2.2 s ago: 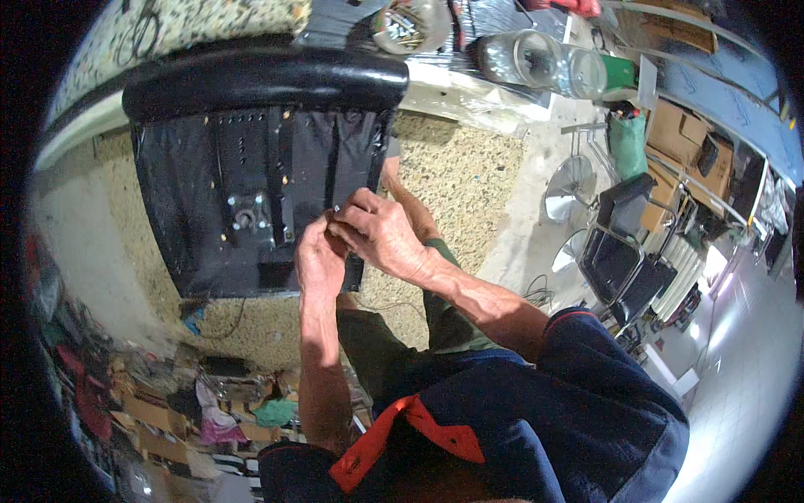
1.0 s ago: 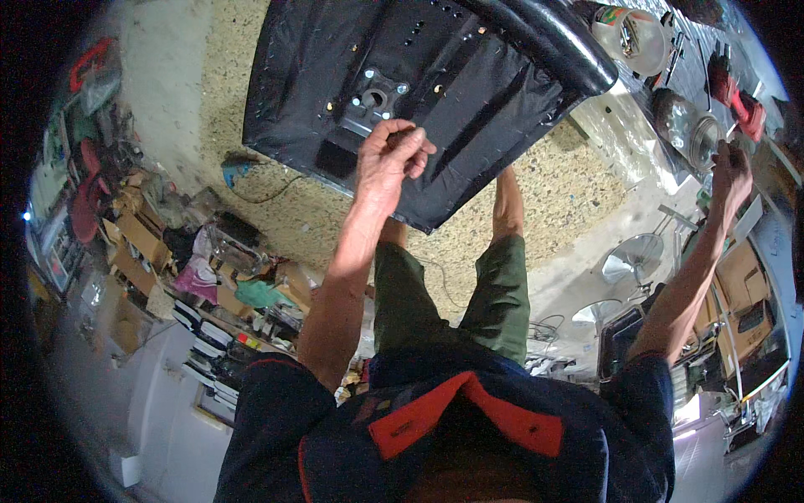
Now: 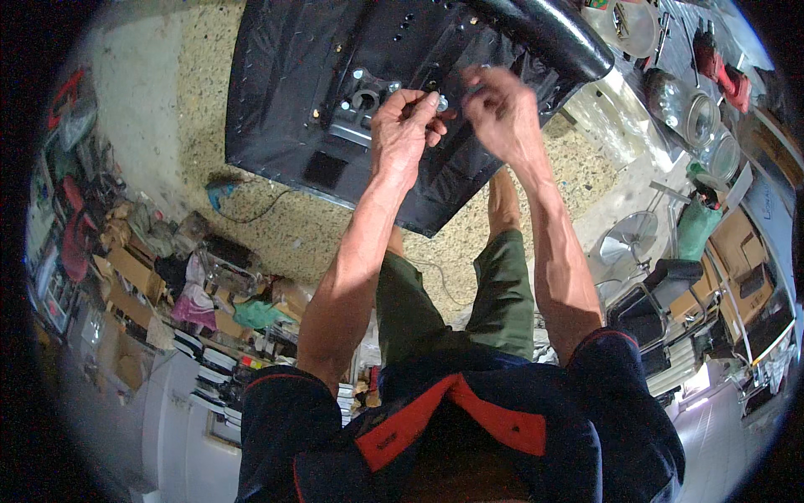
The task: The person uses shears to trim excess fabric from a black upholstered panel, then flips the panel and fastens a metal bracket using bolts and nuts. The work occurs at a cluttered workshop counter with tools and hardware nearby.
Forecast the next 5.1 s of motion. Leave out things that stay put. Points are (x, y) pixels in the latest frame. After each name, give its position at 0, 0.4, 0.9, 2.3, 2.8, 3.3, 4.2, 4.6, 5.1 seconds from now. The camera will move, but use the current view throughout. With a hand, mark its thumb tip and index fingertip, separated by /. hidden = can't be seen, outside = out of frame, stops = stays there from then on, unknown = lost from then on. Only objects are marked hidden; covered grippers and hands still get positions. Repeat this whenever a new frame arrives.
black metal mounting bracket: (387, 65) (389, 62) (388, 63) (391, 64) (394, 65) (387, 65) (386, 68) (389, 62) (401, 48)
silver bolt: (442, 103) (477, 117) hidden (444, 86) stops
small silver nut: (480, 94) (487, 69) (486, 66) hidden hidden hidden hidden hidden hidden
left hand: (437, 96)/(438, 102) (399, 97)/(363, 97) (395, 101)/(352, 87) (395, 101)/(355, 90) (402, 100)/(361, 88) (396, 100)/(356, 87) (391, 103)/(352, 92) (390, 97)/(351, 89) (352, 137)/(360, 123)
right hand: (464, 99)/(471, 79) (470, 116)/(468, 113) (489, 75)/(497, 63) (451, 96)/(452, 88) (445, 85)/(445, 81) (435, 92)/(438, 88) (433, 94)/(448, 90) (428, 89)/(442, 87) (424, 94)/(437, 92)

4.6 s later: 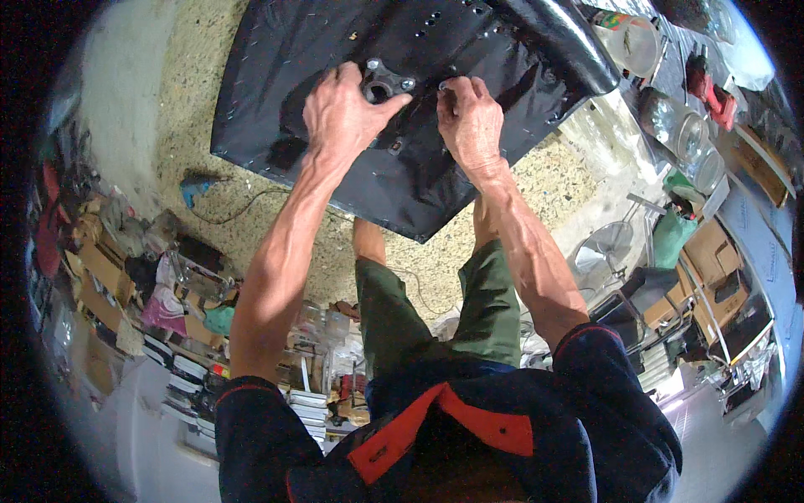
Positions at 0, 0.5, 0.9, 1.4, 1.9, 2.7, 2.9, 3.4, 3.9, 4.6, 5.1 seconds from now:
silver bolt: hidden hidden hidden hidden hidden (559, 135) (582, 142) (548, 125) (499, 100) (476, 101) hidden
left hand: (397, 94)/(357, 82) (358, 132)/(366, 118) (421, 102)/(421, 92) (508, 104)/(503, 96) (538, 128)/(538, 124) (536, 132)/(538, 122) (558, 138)/(566, 133) (531, 125)/(540, 125) (485, 102)/(488, 98) (472, 89)/(470, 99) (399, 98)/(355, 77)
right hand: (437, 90)/(451, 88) (432, 94)/(445, 94) (665, 139)/(683, 135) (699, 153)/(695, 153) (713, 167)/(709, 157) (574, 155)/(573, 154) (594, 168)/(594, 164) (668, 117)/(669, 117) (608, 115)/(605, 108) (473, 106)/(474, 101) (491, 68)/(507, 65)

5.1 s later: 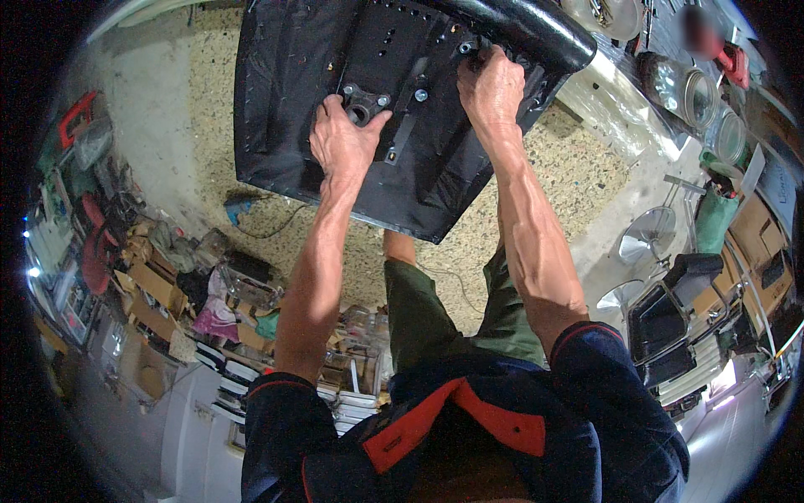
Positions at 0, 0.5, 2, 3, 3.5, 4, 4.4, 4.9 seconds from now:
silver bolt: hidden hidden (462, 50) (464, 31) hidden hidden hidden (459, 29)
right hand: (466, 67)/(483, 60) (461, 51)/(478, 41) (469, 37)/(465, 44) (469, 31)/(470, 28) (461, 35)/(461, 25) (463, 28)/(471, 28) (460, 34)/(471, 34) (452, 29)/(463, 27)

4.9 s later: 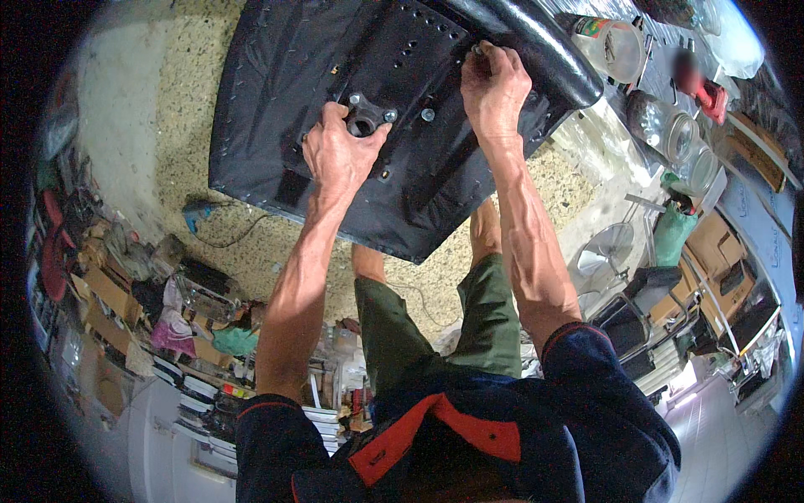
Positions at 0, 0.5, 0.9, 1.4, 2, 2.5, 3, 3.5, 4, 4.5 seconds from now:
silver bolt: hidden hidden hidden hidden hidden hidden hidden (678, 165) (616, 142) (583, 168)
left hand: (384, 125)/(347, 114) (383, 125)/(345, 113) (383, 125)/(346, 114) (382, 126)/(343, 114) (345, 117)/(337, 116) (484, 103)/(482, 94) (633, 129)/(628, 119) (656, 155)/(654, 155) (593, 146)/(598, 136) (572, 171)/(577, 162)
right hand: (470, 50)/(481, 49) (474, 50)/(486, 53) (469, 49)/(483, 51) (466, 55)/(480, 53) (470, 42)/(483, 58) (701, 176)/(705, 172) (679, 144)/(678, 144) (686, 170)/(683, 161) (618, 169)/(628, 157) (592, 185)/(595, 176)

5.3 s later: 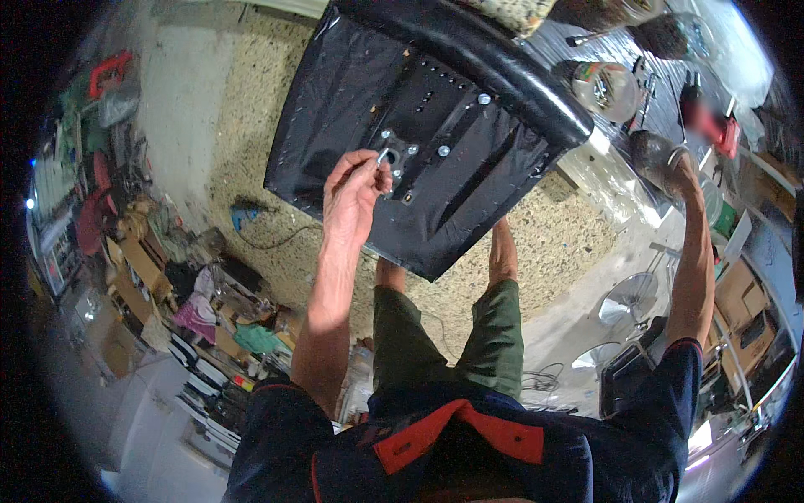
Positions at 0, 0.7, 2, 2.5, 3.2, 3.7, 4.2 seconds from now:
black metal mounting bracket: (412, 123) (412, 123) (395, 129) stops
silver bolt: (382, 157) (343, 147) (337, 100) (377, 51) (388, 59) (388, 58) (372, 53)
left hand: (368, 164)/(373, 155) (337, 157)/(338, 152) (346, 96)/(342, 93) (381, 57)/(376, 52) (380, 58)/(379, 56) (389, 50)/(379, 49) (390, 52)/(382, 50)
right hand: (664, 164)/(665, 148) (420, 151)/(416, 145) (372, 176)/(379, 156) (370, 177)/(376, 162) stops

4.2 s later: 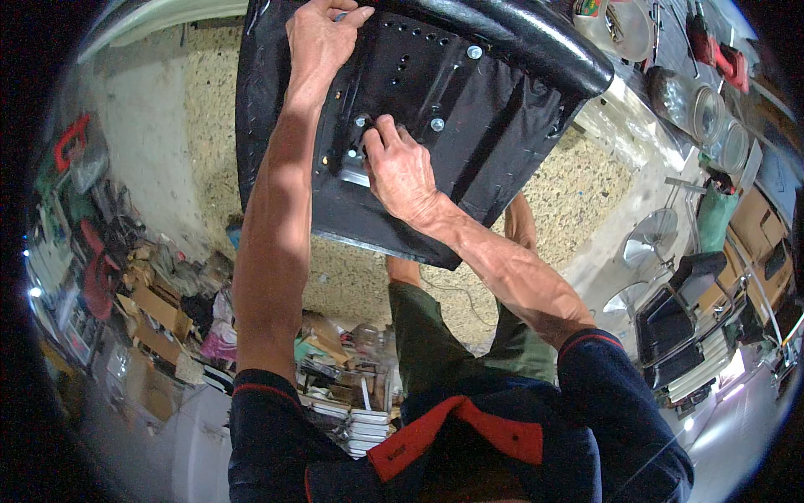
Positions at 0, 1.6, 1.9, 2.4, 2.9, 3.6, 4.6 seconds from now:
silver bolt: (342, 15) (373, 18) (366, 14) hidden hidden hidden (342, 27)
left hand: (365, 8)/(355, 9) (408, 146)/(373, 136) (404, 140)/(373, 134) (404, 137)/(373, 131) (407, 139)/(374, 131) (341, 122)/(348, 106) (351, 21)/(333, 31)
right hand: (374, 156)/(375, 147) (370, 16)/(380, 8) (364, 16)/(373, 7) (368, 13)/(384, 2) (367, 13)/outside (367, 17)/(374, 10) (721, 144)/(721, 138)

